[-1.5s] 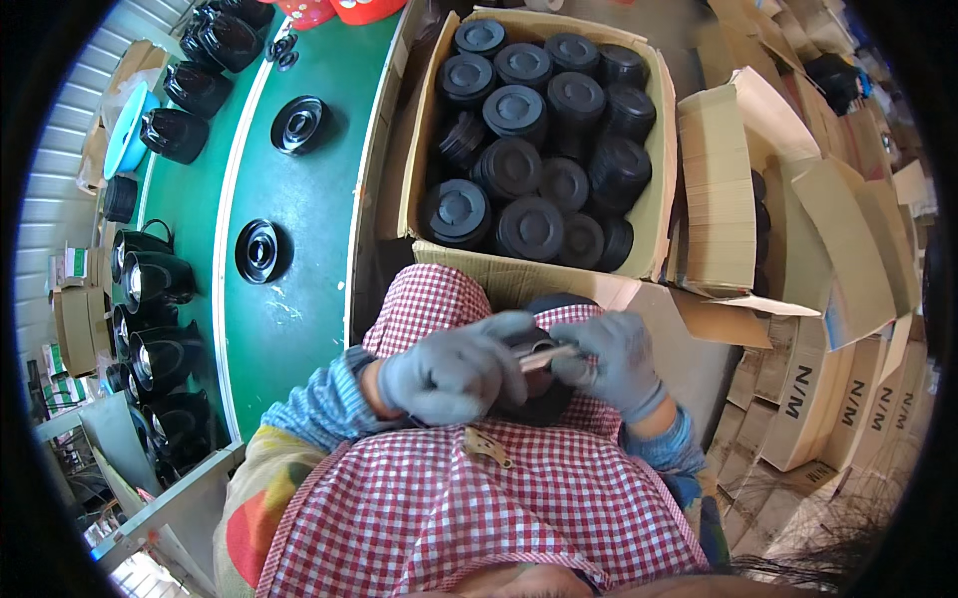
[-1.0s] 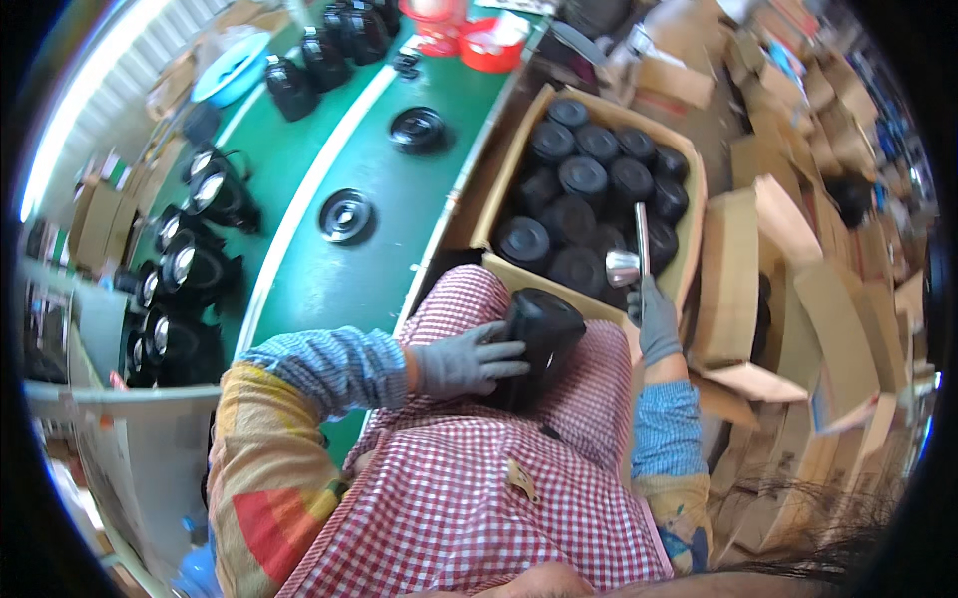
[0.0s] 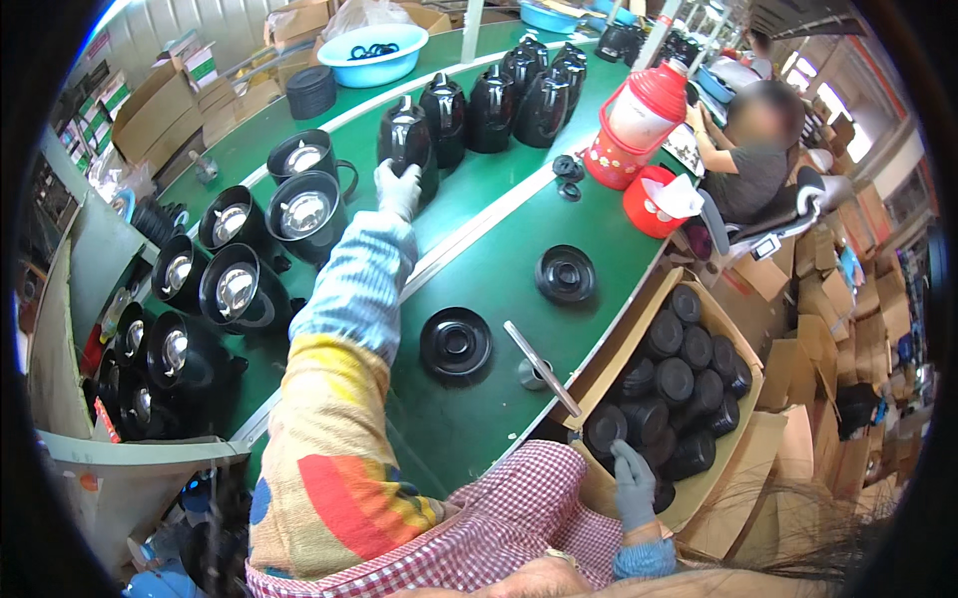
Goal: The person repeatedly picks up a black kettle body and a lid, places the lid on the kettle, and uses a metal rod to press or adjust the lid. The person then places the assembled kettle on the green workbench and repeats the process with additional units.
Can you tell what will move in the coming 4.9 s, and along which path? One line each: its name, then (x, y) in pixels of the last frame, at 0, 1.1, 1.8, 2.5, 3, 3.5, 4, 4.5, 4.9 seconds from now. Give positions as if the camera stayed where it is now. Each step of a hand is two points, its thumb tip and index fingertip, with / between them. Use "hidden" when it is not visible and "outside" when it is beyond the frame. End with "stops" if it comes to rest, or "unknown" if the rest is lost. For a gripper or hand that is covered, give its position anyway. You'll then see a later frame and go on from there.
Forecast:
black kettle body: (311, 217) (606, 580) (600, 573) (620, 570) (620, 570) (616, 576) (613, 575) (614, 579) (616, 586)
round black lid: (455, 344) (455, 344) (455, 344) (453, 332) (638, 534) (610, 554) (609, 554) (614, 550) (620, 561)
left hand: (415, 167)/(395, 163) (561, 568)/(572, 564) (567, 569)/(601, 561) (443, 341)/(449, 303) (662, 523)/(665, 520) (639, 536)/(632, 544) (631, 541)/(626, 545) (636, 553)/(661, 498) (624, 588)/(663, 535)
right hand: (620, 460)/(617, 447) (666, 564)/(673, 546) (594, 565)/(600, 534) (672, 524)/(686, 501) (675, 555)/(659, 534) (636, 574)/(632, 562) (640, 566)/(624, 555) (640, 562)/(642, 534) (646, 551)/(640, 528)

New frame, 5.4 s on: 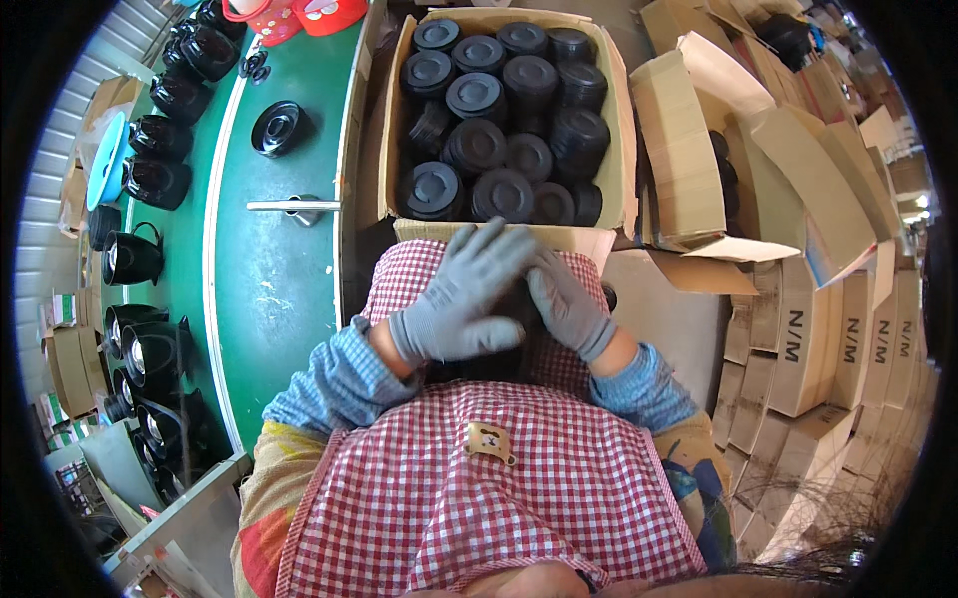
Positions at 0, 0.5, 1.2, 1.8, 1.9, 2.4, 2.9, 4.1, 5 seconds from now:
metal T-handle socket wrench: (299, 208) (299, 208) (299, 208) (299, 208) (299, 208) (299, 208) (299, 208) (513, 278) (487, 260)
round black lid: (512, 303) (494, 315) (520, 307) (495, 296) (506, 303) (497, 296) (507, 305) stops
left hand: (524, 335)/(534, 243) (475, 297)/(491, 274) (516, 370)/(520, 261) (487, 274)/(467, 208) (499, 312)/(491, 235) (501, 259)/(502, 248) (316, 187)/(320, 144) (492, 287)/(475, 273) (584, 366)/(599, 323)
right hand: (531, 274)/(517, 245) (515, 311)/(493, 280) (542, 291)/(530, 243) (509, 358)/(489, 305) (519, 337)/(508, 279) (515, 342)/(473, 275) (541, 252)/(534, 197) (541, 286)/(521, 265) (585, 190)/(467, 198)

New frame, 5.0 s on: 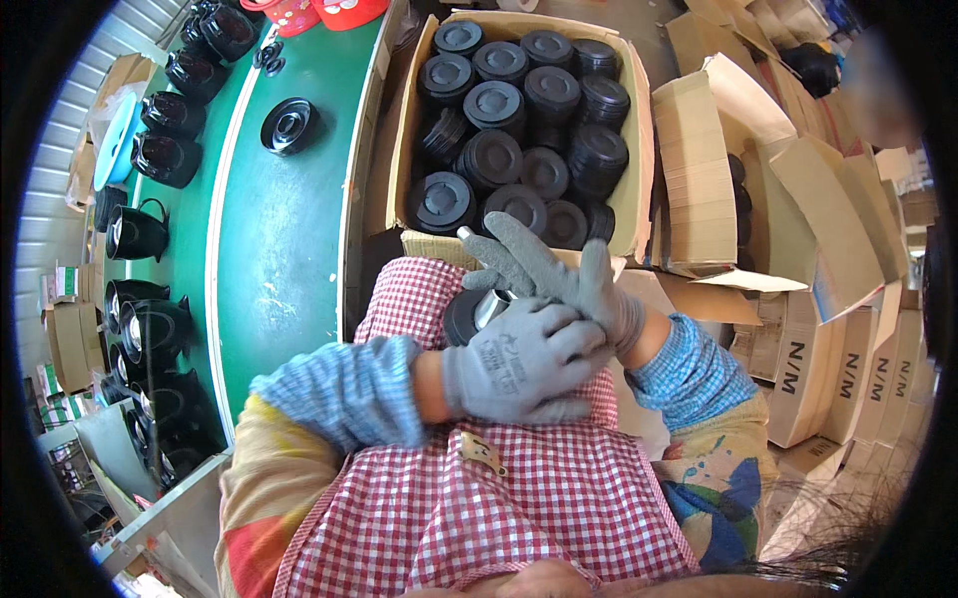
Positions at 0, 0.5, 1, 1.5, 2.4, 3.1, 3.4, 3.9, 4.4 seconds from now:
metal T-handle socket wrench: (497, 299) (512, 286) (561, 198) (356, 203) (277, 253) stops
black kettle body: (473, 326) (473, 326) (499, 338) (252, 266) (201, 111) (193, 109) stops
black kettle body: (138, 233) (138, 233) (138, 233) (138, 233) (138, 233) (128, 219) (171, 193) (468, 387) (478, 368)
round black lid: (476, 315) (476, 315) (514, 313) hidden hidden hidden hidden hidden hidden
left hand: (582, 406)/(602, 367) (575, 388)/(560, 373) (425, 368)/(446, 361) (251, 322)/(242, 309) (203, 113)/(201, 120) (136, 215)/(130, 201) (175, 257)/(155, 244) (412, 389)/(422, 395) (419, 337)/(446, 336)
right hand: (606, 238)/(482, 227) (501, 245)/(495, 277) (578, 203)/(569, 216) (394, 195)/(403, 192) (560, 271)/(558, 265) (587, 304)/(583, 292) (549, 298)/(539, 272) (500, 366)/(488, 326) (540, 206)/(558, 188)

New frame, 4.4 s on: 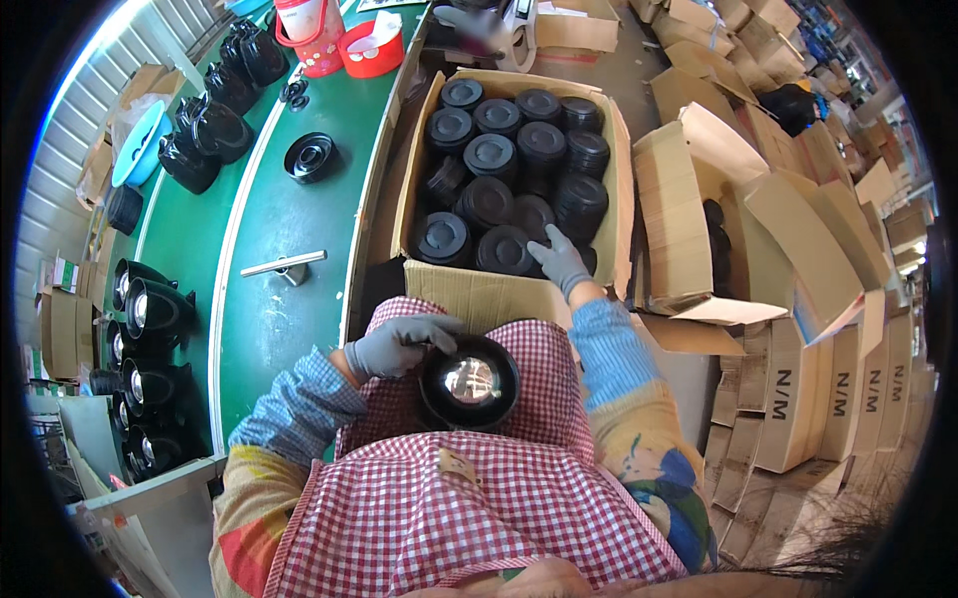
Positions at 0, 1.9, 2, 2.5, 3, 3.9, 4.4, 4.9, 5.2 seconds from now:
stack of black lids: (506, 251) (315, 212) (312, 212) stops
round black lid: hidden (315, 200) (312, 201) (313, 169) (474, 340) (471, 367) (460, 361) (467, 351) (462, 352)
left hand: (415, 352)/(441, 349) (283, 207)/(278, 200) (280, 205)/(281, 201) (256, 192)/(255, 176) (428, 321)/(459, 300) (446, 353)/(465, 351) (465, 363)/(447, 283) (458, 339)/(435, 269) (467, 363)/(454, 290)
right hand: (527, 244)/(544, 230) (326, 198)/(347, 193) (321, 204)/(345, 175) (332, 205)/(317, 164) (517, 376)/(494, 331) (484, 359)/(496, 361) (486, 381)/(460, 353) (476, 416)/(461, 360) (483, 391)/(476, 339)

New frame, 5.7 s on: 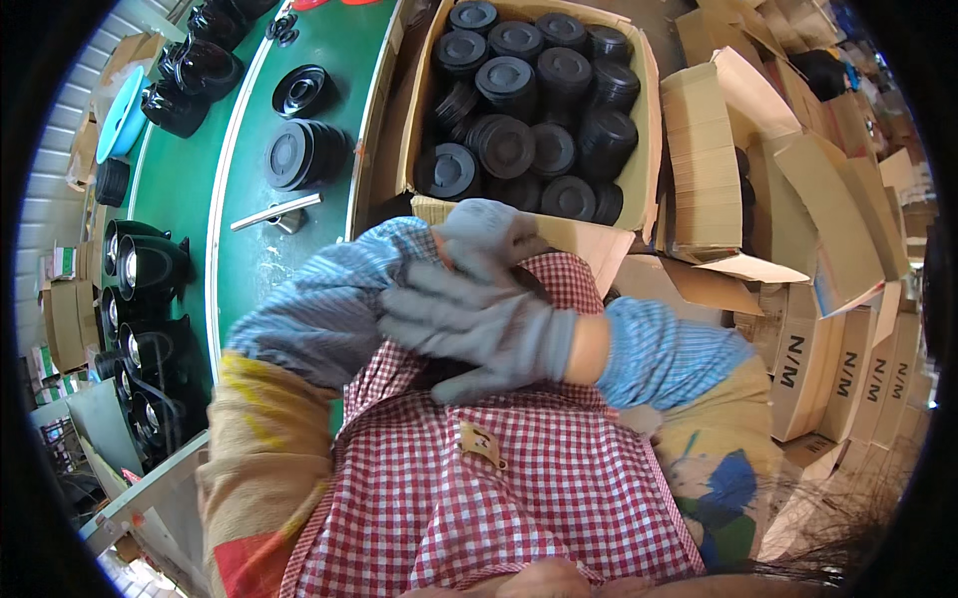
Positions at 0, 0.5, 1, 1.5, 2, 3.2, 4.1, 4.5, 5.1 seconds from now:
metal T-handle socket wrench: (281, 215) (281, 215) (281, 215) (281, 215) (284, 212) (499, 298) (478, 287) (488, 279) (516, 284)
black kettle body: (472, 363) (490, 345) (477, 354) (464, 350) (468, 302) stops
left hand: (527, 255)/(521, 239) (522, 289)/(537, 260) (510, 288)/(525, 271) (504, 307)/(533, 288) (248, 235)/(245, 210) (464, 275)/(480, 257) (565, 390)/(592, 348) (586, 348)/(587, 329) (445, 349)/(439, 354)
right hand: (449, 403)/(391, 326) (512, 359)/(462, 318) (499, 374)/(447, 343) (499, 376)/(439, 335) (593, 222)/(594, 179) (534, 316)/(518, 264) (564, 231)/(460, 220) (452, 260)/(434, 266) (523, 304)/(545, 285)

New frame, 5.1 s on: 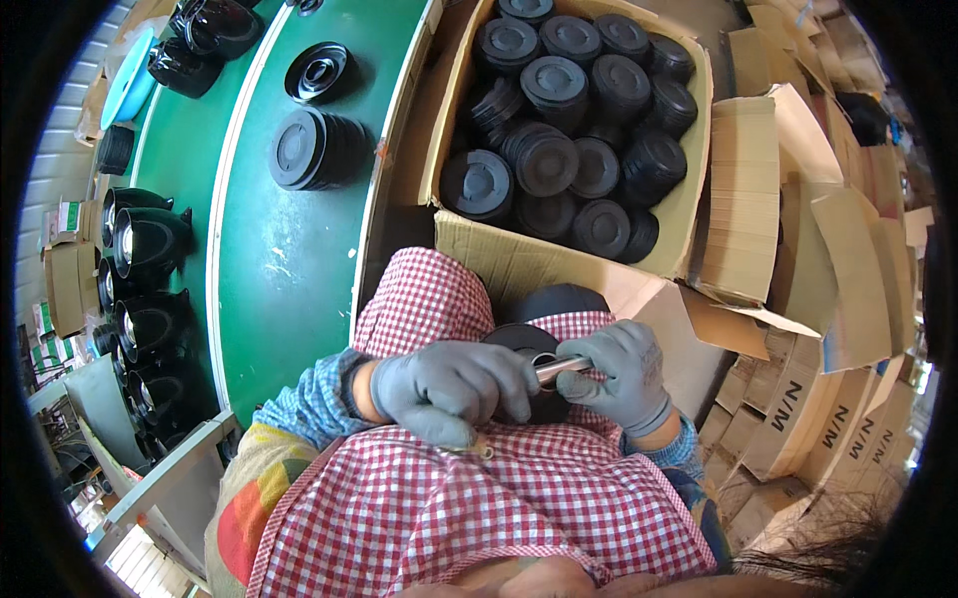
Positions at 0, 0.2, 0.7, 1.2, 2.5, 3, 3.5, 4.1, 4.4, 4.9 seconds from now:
metal T-handle socket wrench: (548, 368) (528, 320) (555, 211) (298, 246) hidden (298, 243) stops
black kettle body: (524, 374) (524, 374) (453, 357) (162, 141) (174, 108) stops
black kettle body: (150, 242) (150, 242) (150, 242) (150, 242) (176, 346) (489, 395) (500, 410) (500, 410) (502, 433) (501, 422)
round black lid: (296, 148) (296, 148) (296, 148) (296, 148) (296, 148) (296, 148) (309, 140) (522, 383) (516, 403) (514, 392)
left hand: (469, 443)/(460, 433) (449, 346)/(475, 337) (389, 389)/(391, 382) (159, 161)/(168, 155) (255, 336)/(227, 327) (545, 408)/(541, 379) (325, 172)/(301, 139) (472, 376)/(509, 344) (491, 364)/(521, 355) (498, 368)/(520, 356)
right hand: (548, 371)/(572, 350) (567, 304)/(570, 295) (579, 219)/(575, 213) (324, 246)/(329, 228) (449, 338)/(455, 249) (527, 342)/(499, 305) (596, 254)/(584, 226) (583, 360)/(531, 349) (535, 387)/(535, 386) (532, 379)/(541, 383)

